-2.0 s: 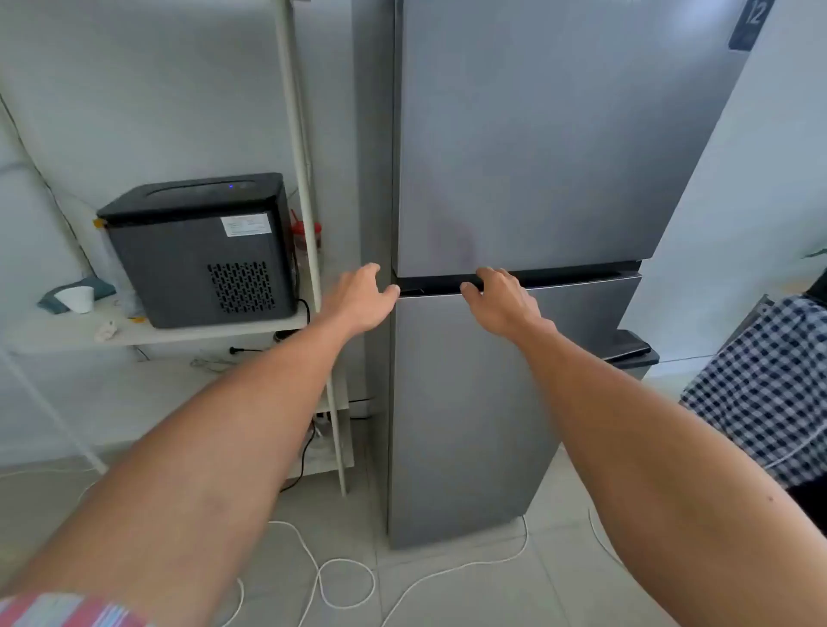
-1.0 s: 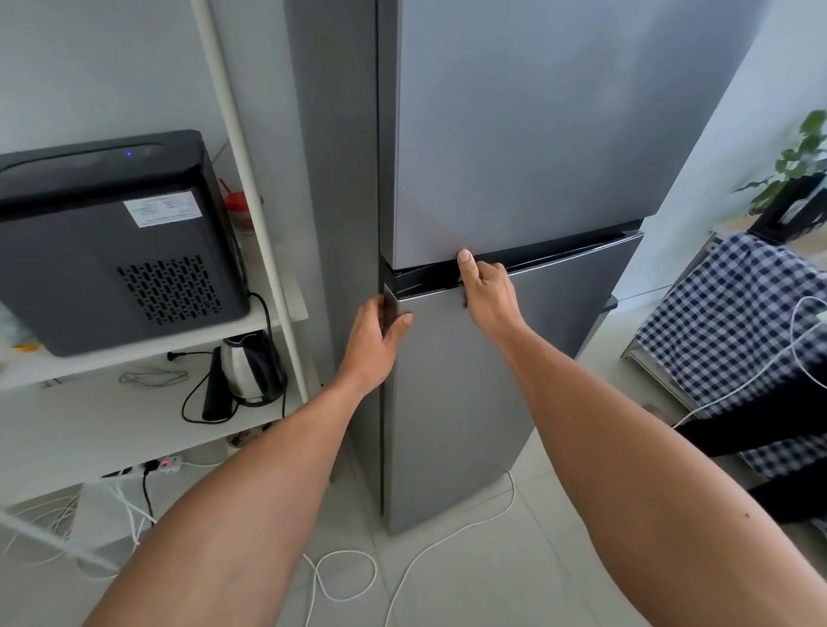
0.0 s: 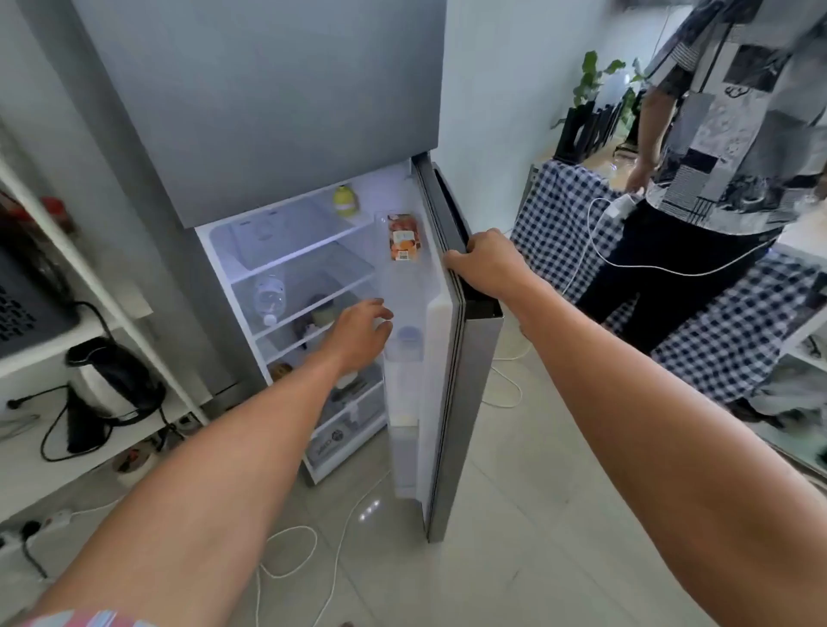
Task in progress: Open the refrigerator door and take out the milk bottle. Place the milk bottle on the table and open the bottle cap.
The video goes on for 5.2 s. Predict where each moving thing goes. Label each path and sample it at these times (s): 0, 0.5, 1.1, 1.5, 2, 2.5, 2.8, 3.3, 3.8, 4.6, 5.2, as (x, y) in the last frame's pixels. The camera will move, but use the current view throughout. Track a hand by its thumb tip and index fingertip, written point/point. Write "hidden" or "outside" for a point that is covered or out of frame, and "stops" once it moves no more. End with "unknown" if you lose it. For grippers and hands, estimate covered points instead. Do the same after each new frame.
gray lower refrigerator door: (439, 349) (481, 316) (480, 299) (482, 303) (469, 331) (348, 379) (288, 383) (283, 333) (298, 334) stops
white plastic milk bottle: (406, 381) (406, 381) (502, 362) (470, 365) (398, 375) (264, 365) (191, 356) (154, 326) (171, 312) (277, 307) (596, 468)
blue bottle cap: (410, 339) (410, 339) (507, 324) (433, 338) (387, 308) (255, 289) (171, 278) (123, 250) (137, 236) (271, 221) (647, 349)
left hand: (389, 323)/(390, 319) (500, 322)/(501, 318) (494, 344)/(513, 356) (429, 348)/(445, 355) (370, 327)/(379, 348) (223, 302)/(248, 325) (131, 293)/(159, 325) (87, 270)/(103, 304) (104, 252)/(128, 291) (234, 240)/(233, 274) (608, 351)/(596, 420)
right hand: (450, 254)/(472, 267) (589, 250)/(591, 251) (586, 239)/(598, 251) (586, 237)/(600, 247) (549, 256)/(557, 273) (346, 282)/(385, 290) (270, 286)/(299, 285) (234, 275)/(227, 238) (239, 285)/(224, 251) (331, 317)/(313, 332) (649, 469)/(603, 463)

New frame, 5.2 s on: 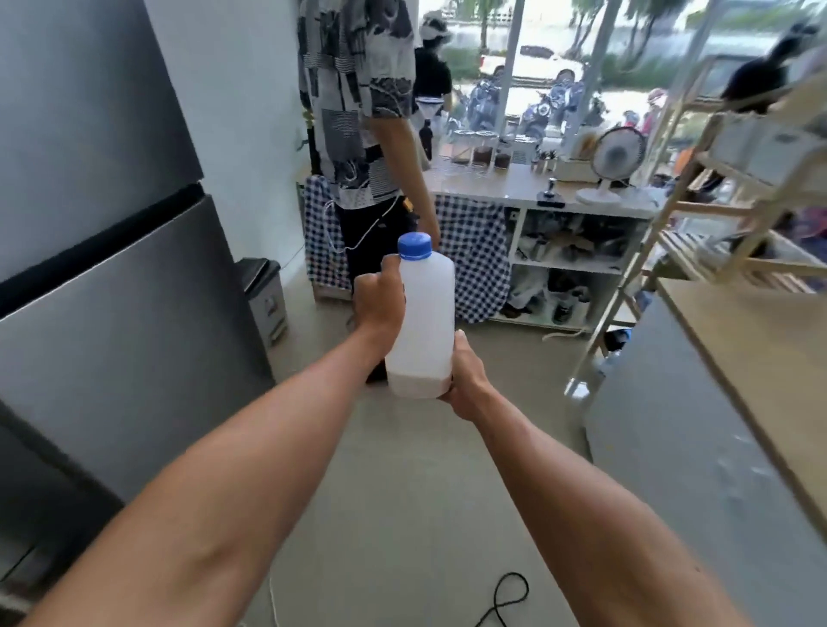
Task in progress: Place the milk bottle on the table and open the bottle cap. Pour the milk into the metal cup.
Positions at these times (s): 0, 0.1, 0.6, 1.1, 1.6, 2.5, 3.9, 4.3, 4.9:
white plastic milk bottle: (420, 322) (477, 333) outside outside outside outside outside outside outside
blue bottle cap: (413, 244) (475, 254) outside outside outside outside outside outside outside
left hand: (398, 259)/(408, 296) (461, 269)/(472, 309) outside outside outside outside outside outside outside
right hand: (454, 329)/(434, 346) (512, 344)/(486, 358) outside outside outside outside outside outside outside

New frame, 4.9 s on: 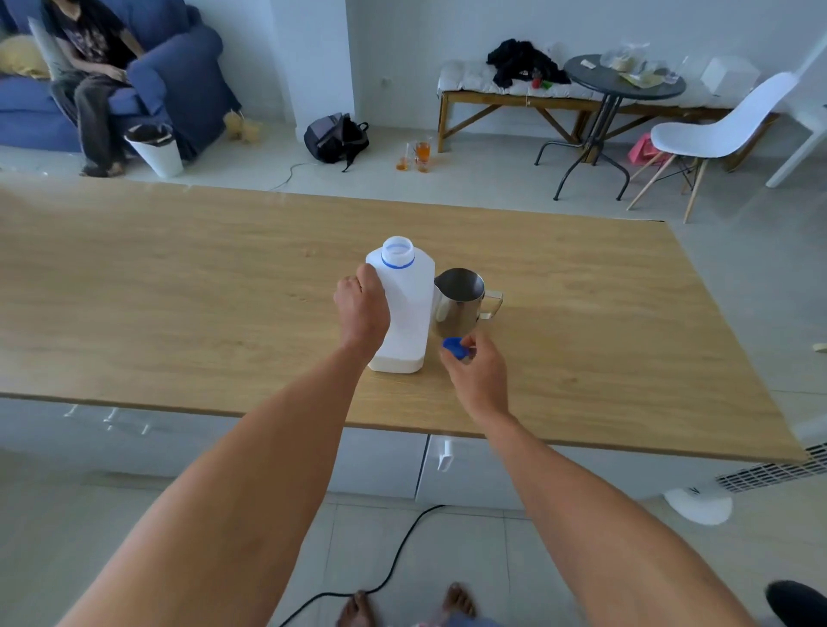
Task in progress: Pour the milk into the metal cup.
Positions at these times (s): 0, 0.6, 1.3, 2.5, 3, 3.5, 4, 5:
white plastic milk bottle: (401, 310) (401, 310) (400, 308) (386, 316) (374, 312) (370, 308) stops
blue bottle cap: (455, 346) (450, 363) stops
left hand: (365, 279)/(363, 297) (365, 279)/(367, 297) (361, 256)/(363, 304) (413, 253)/(401, 278) (422, 257)/(409, 280) (426, 258)/(412, 277) stops
right hand: (443, 351)/(460, 351) (479, 315)/(489, 309) (483, 312)/(479, 321) (483, 315)/(469, 326) stops

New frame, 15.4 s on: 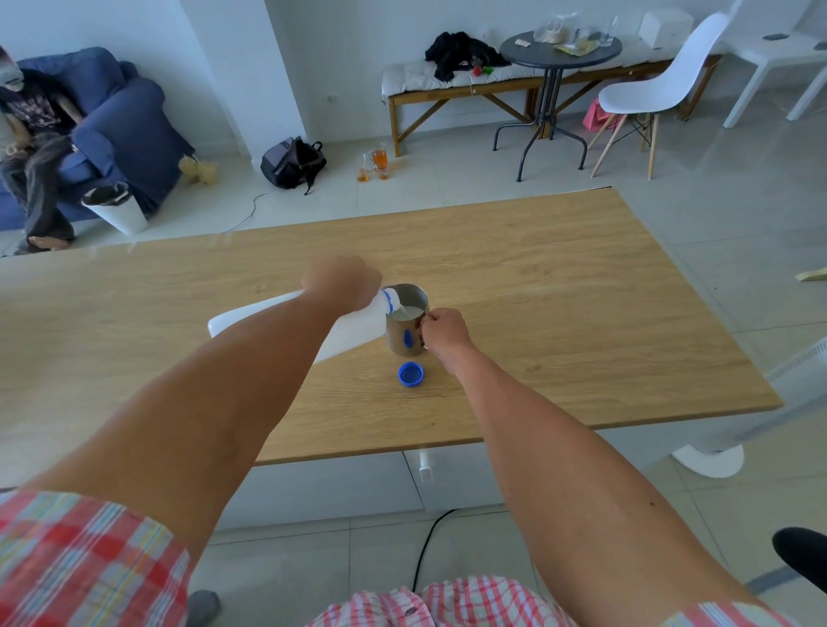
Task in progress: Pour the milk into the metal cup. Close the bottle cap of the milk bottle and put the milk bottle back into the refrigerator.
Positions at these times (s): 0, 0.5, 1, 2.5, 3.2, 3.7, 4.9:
left hand: (364, 274)/(353, 290) (364, 275)/(353, 289) (364, 275)/(352, 290) (363, 275)/(353, 288) (364, 274)/(354, 288) (364, 276)/(355, 289) (287, 264)/(283, 292)
right hand: (430, 325)/(418, 331) (430, 324)/(420, 336) (432, 326)/(420, 331) (430, 327)/(421, 338) (431, 325)/(419, 332) (431, 327)/(419, 337) (405, 350)/(419, 356)

